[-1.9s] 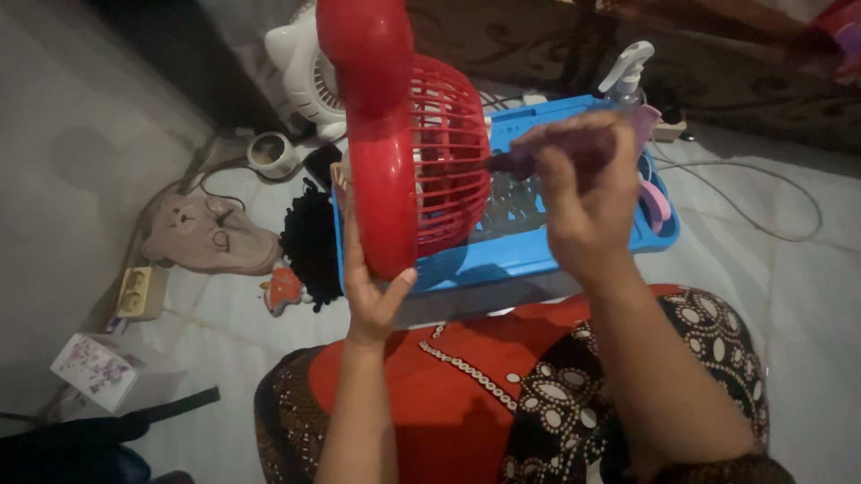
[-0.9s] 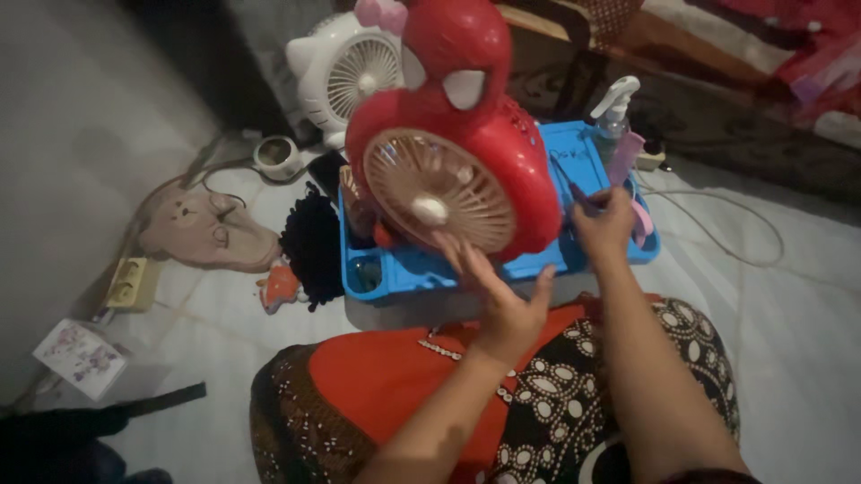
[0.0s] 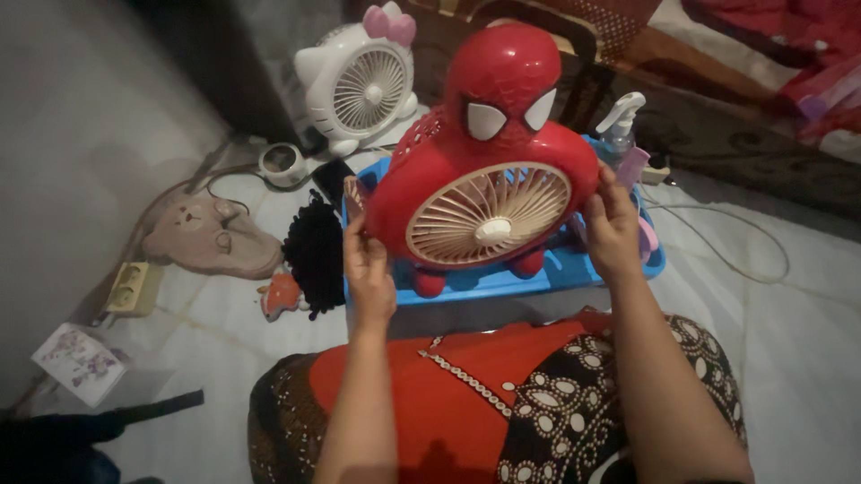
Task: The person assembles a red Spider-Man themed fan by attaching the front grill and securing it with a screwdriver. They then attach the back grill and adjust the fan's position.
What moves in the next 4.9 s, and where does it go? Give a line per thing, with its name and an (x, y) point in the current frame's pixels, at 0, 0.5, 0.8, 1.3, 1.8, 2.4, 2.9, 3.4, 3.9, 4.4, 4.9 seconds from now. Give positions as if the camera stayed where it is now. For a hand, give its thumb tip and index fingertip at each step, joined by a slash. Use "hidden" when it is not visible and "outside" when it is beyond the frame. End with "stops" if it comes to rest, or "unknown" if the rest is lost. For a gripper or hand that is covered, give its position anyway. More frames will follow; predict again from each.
left hand: (377, 236)/(366, 212) (377, 242)/(373, 221) (380, 242)/(376, 223) (383, 239)/(380, 222) (382, 240)/(382, 223) (370, 238)/(379, 226) (421, 108)/(438, 110) (446, 111)/(455, 113) (441, 110)/(448, 109) (439, 118)/(446, 108) (432, 123)/(444, 111)
right hand: (589, 191)/(593, 160) (582, 207)/(594, 177) (581, 210)/(591, 178) (581, 208)/(591, 177) (581, 209)/(590, 178) (580, 206)/(590, 175) (578, 205)/(590, 172) (576, 209)/(585, 176) stops

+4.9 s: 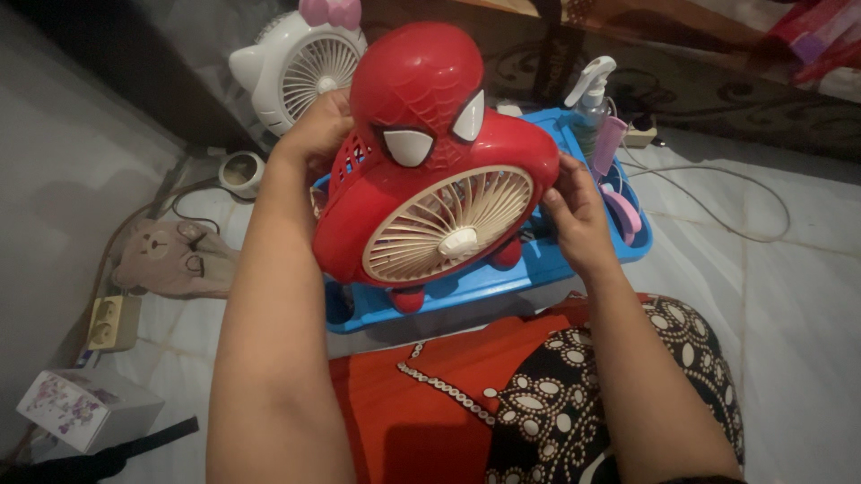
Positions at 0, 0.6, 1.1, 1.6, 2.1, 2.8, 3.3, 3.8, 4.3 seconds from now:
red Spider-Man fan: (436, 183) (426, 189) (405, 185) (450, 187) (440, 183) (439, 188) (433, 175) (441, 186) (439, 185)
dark-handled screwdriver: (541, 223) (549, 212) (554, 204) (552, 216) (549, 231) stops
left hand: (378, 117)/(390, 100) (310, 137)/(304, 107) (297, 155)/(308, 119) (399, 188)/(356, 156) (275, 278)/(264, 236) (308, 270)/(330, 230) (260, 193)/(290, 162) (381, 111)/(397, 109) (396, 110)/(403, 112)
right hand: (545, 190)/(550, 152) (542, 226)/(543, 184) (549, 224)/(555, 195) (568, 194)/(552, 177) (585, 186)/(561, 163) (578, 187)/(542, 159) (561, 181)/(555, 153) (563, 178)/(558, 150) (557, 175)/(553, 147)

